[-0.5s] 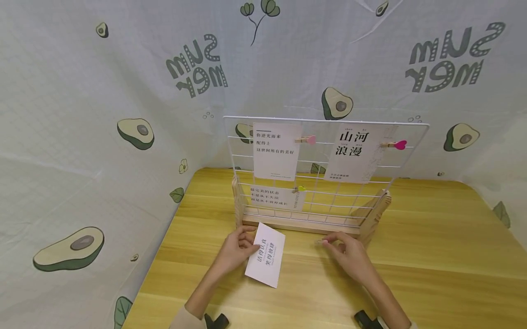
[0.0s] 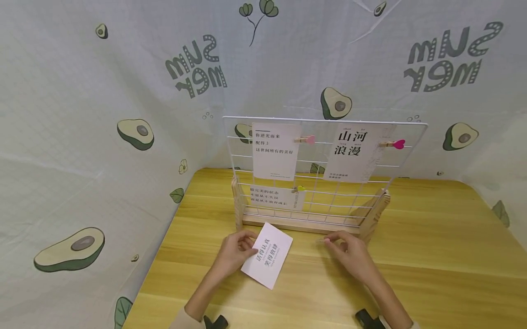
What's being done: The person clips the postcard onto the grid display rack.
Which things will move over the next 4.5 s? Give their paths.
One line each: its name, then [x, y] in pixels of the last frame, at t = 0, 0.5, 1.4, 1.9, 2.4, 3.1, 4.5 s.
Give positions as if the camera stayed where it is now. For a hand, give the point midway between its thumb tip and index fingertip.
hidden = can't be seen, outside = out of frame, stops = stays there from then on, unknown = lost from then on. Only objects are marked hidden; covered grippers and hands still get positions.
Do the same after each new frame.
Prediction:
white postcard with Chinese text: [268, 255] [279, 252] [317, 212] [332, 203] [338, 204] stops
small wooden clothespin: [326, 240] [326, 240] [326, 240] [326, 240] [335, 236] [368, 199] [361, 191]
left hand: [266, 248] [278, 242] [318, 204] [336, 197] [342, 195] stops
right hand: [336, 242] [338, 241] [343, 240] [343, 241] [346, 241] [384, 208] [376, 195]

